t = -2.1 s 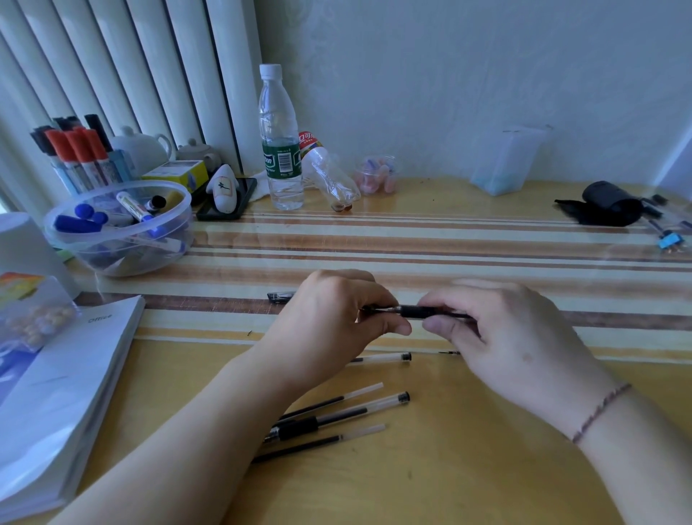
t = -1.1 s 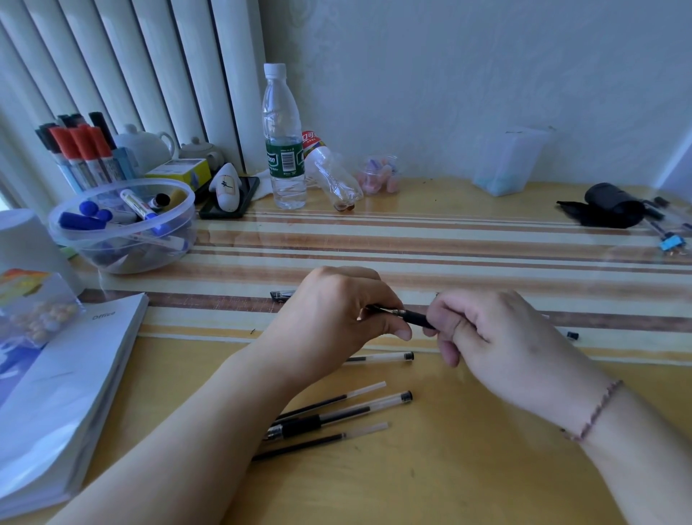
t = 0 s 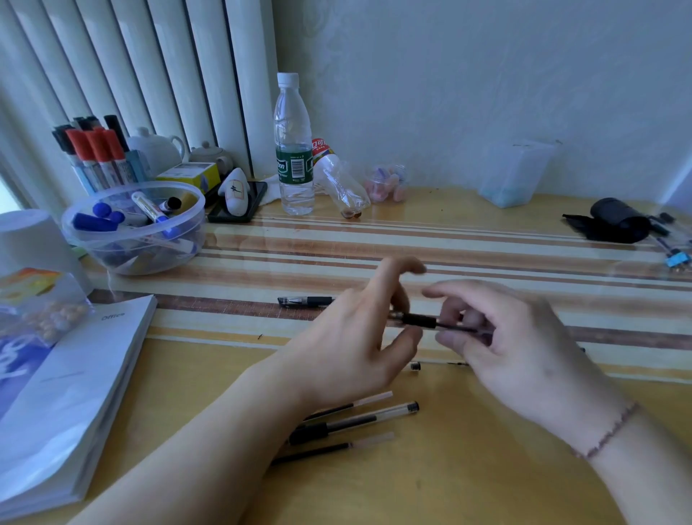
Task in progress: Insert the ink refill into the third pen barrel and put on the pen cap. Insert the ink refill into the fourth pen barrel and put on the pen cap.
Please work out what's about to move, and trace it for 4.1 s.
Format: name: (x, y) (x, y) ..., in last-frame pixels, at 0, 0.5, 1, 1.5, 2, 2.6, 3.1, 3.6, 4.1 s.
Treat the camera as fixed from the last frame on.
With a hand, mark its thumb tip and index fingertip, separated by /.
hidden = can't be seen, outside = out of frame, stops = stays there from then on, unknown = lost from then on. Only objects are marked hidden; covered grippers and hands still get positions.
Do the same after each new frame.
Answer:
black gel pen with barrel label: (454, 326) (461, 315) (510, 326) (501, 351) stops
clear gel pen with black grip: (324, 301) (324, 301) (324, 301) (324, 301) (324, 301) (387, 303) (423, 320) (432, 310) (434, 306)
black ink refill: (461, 364) (461, 364) (461, 364) (461, 364) (498, 431) (543, 438) stops
black ink refill: hidden (314, 332) (314, 332) (358, 334) (408, 319) (481, 284) (481, 311) (485, 308) (496, 295)
pen cap with black clip: (394, 317) (404, 310) (460, 324) (455, 347) stops
pen cap with black clip: (292, 302) (292, 302) hidden hidden hidden (343, 292) (368, 312) (368, 292) (352, 291)
left hand: (420, 330)/(429, 271) (395, 331)/(427, 261) (379, 290)/(385, 276) (338, 334)/(336, 334) (392, 292)/(386, 288) (348, 291)/(349, 289) (409, 326)/(378, 324) (391, 288)/(371, 311) (386, 274)/(344, 313)
right hand: (438, 336)/(419, 296) (450, 321)/(438, 305) (498, 321)/(492, 323) (488, 351)/(490, 346) (439, 334)/(398, 302) (445, 294)/(444, 282) (428, 323)/(421, 329) (439, 312)/(437, 336) (438, 312)/(448, 320)

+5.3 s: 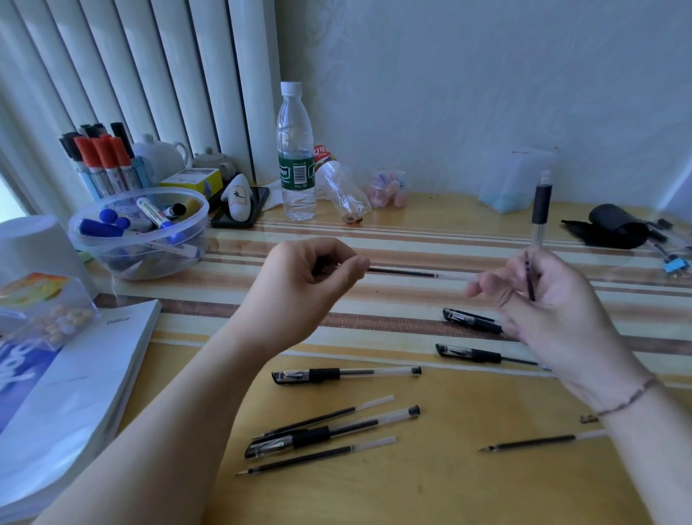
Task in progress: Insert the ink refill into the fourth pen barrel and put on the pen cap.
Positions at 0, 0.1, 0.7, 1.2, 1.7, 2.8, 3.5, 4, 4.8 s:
clear gel pen with black grip: (538, 233) (542, 232) (498, 256) (468, 266) (425, 283) (434, 309) (434, 322) (449, 318) (437, 322)
black ink refill: (530, 281) (537, 285) (496, 300) (496, 293) (460, 326) (354, 251) (370, 264) (426, 246) (407, 294)
black ink refill: (411, 273) (415, 283) (405, 323) (354, 328) (360, 317) stops
pen cap with black clip: (324, 265) (332, 272) (354, 317) (317, 312) (393, 324) (281, 251) (295, 253) (332, 269) (354, 279)
left hand: (365, 259)/(358, 281) (375, 269)/(368, 287) (386, 325)/(378, 326) (339, 321)/(331, 319) (449, 328)/(453, 323) (317, 225)/(325, 236) (338, 231)/(341, 242) (389, 271)/(396, 257) (398, 248)/(394, 310)
right hand: (482, 266)/(517, 287) (479, 274)/(524, 287) (452, 306)/(477, 310) (468, 279)/(466, 307) (427, 322)/(419, 318) (426, 317)/(397, 274) (425, 316)/(394, 307) (419, 321)/(406, 328) (417, 325)/(393, 326)

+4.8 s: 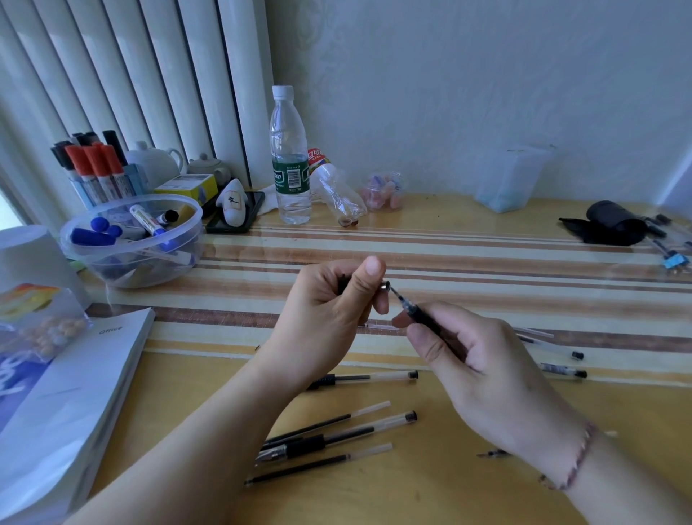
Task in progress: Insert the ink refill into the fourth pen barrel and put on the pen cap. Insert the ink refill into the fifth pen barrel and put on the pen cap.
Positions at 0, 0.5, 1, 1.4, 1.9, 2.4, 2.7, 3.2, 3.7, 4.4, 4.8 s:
clear gel pen with black grip: (430, 326) (456, 332) (445, 336) (440, 341) (418, 339) (449, 321) (441, 322) (431, 324) (333, 306) (314, 309) (314, 309)
clear gel pen with black grip: (535, 343) hidden hidden hidden hidden hidden hidden hidden (496, 328) (433, 334) (426, 345)
pen cap with black clip: (345, 284) (358, 306) (351, 304) (359, 318) (361, 311) (362, 305) (373, 314) (375, 319) (332, 314) (285, 307) (285, 307)
left hand: (389, 251)/(386, 314) (413, 323)/(395, 314) (405, 323)/(389, 312) (403, 340)/(389, 325) (404, 333)/(393, 337) (372, 306)/(384, 274) (388, 316)/(397, 279) (401, 322)/(418, 305) (310, 291)/(327, 296) (421, 339)/(413, 333) (415, 344)/(423, 351)
right hand: (411, 329)/(387, 330) (429, 335)/(438, 333) (417, 338)/(432, 328) (418, 355)/(431, 341) (433, 333)/(438, 360) (446, 325)/(440, 314) (438, 325)/(431, 313) (427, 328)/(419, 312) (491, 324)/(496, 328) (431, 328)/(417, 337) (425, 342)/(422, 363)

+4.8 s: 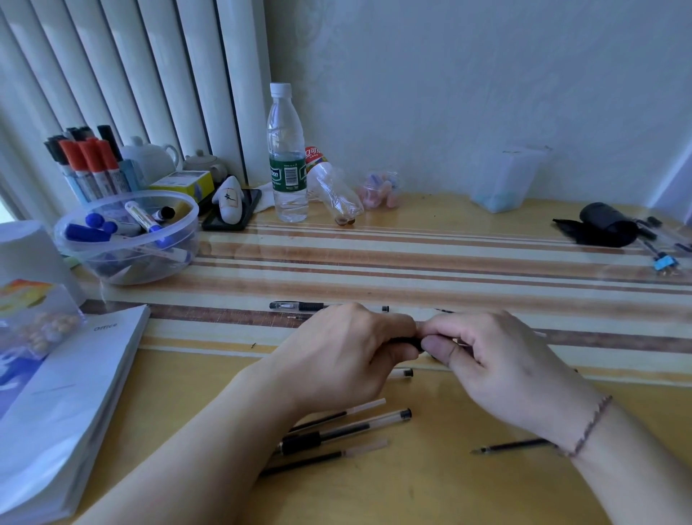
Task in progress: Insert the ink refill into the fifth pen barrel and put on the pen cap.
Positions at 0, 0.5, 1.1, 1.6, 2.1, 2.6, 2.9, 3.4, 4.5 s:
clear gel pen with black grip: (422, 343) (436, 329) (455, 322) (554, 271) (530, 308) (541, 315) (542, 284) (483, 319) (444, 326)
black ink refill: hidden hidden hidden (406, 287) (471, 311) (472, 325) stops
black ink refill: (448, 312) (448, 312) (448, 312) (448, 312) (448, 312) (484, 319) (471, 244) (389, 274) (379, 266)
pen cap with black clip: hidden hidden (357, 303) (329, 283) (327, 276) (338, 288) (347, 289) (362, 291) (345, 277)
left hand: (411, 342)/(418, 350) (400, 313)/(383, 334) (391, 297)/(395, 326) (353, 280)/(358, 301) (357, 262)/(366, 286) (366, 277)/(373, 303) (378, 287)/(388, 292) (389, 283)/(402, 291) (375, 267)/(388, 276)
right hand: (420, 340)/(417, 361) (434, 325)/(434, 357) (425, 332)/(435, 317) (492, 281)/(501, 283) (487, 308)/(494, 315) (517, 324)/(522, 336) (498, 279)/(495, 287) (420, 323)/(419, 328) (422, 321)/(397, 321)

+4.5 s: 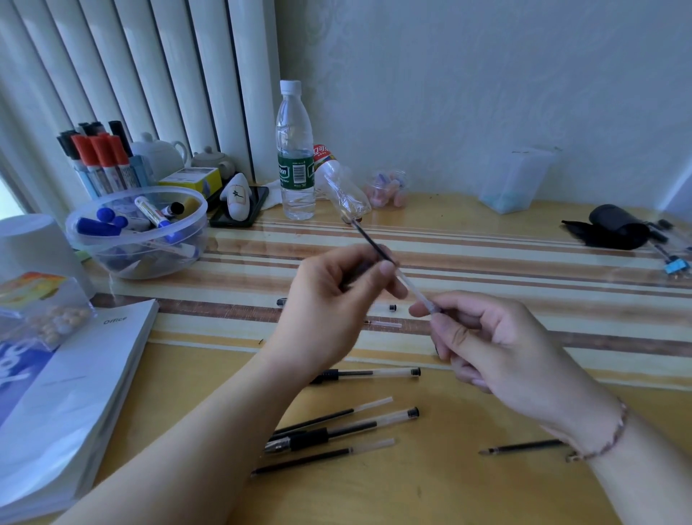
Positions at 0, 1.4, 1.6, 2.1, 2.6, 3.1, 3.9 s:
clear gel pen with black grip: (454, 325) (445, 312) (459, 318) (462, 320) (503, 275) (481, 295) (473, 309)
pen cap with black clip: (355, 275) (375, 298) (371, 294) (368, 292) (348, 284) (388, 294) (414, 309)
left hand: (385, 265)/(398, 274) (413, 309)/(417, 305) (407, 305)/(413, 300) (405, 303)/(411, 299) (374, 301)/(378, 273) (387, 306)/(417, 291) (421, 306)/(428, 269)
right hand: (432, 320)/(407, 319) (451, 314)/(437, 314) (444, 325)/(455, 323) (437, 326)/(452, 323) (504, 263)/(496, 301) (468, 302)/(469, 295) (468, 311)/(465, 306)

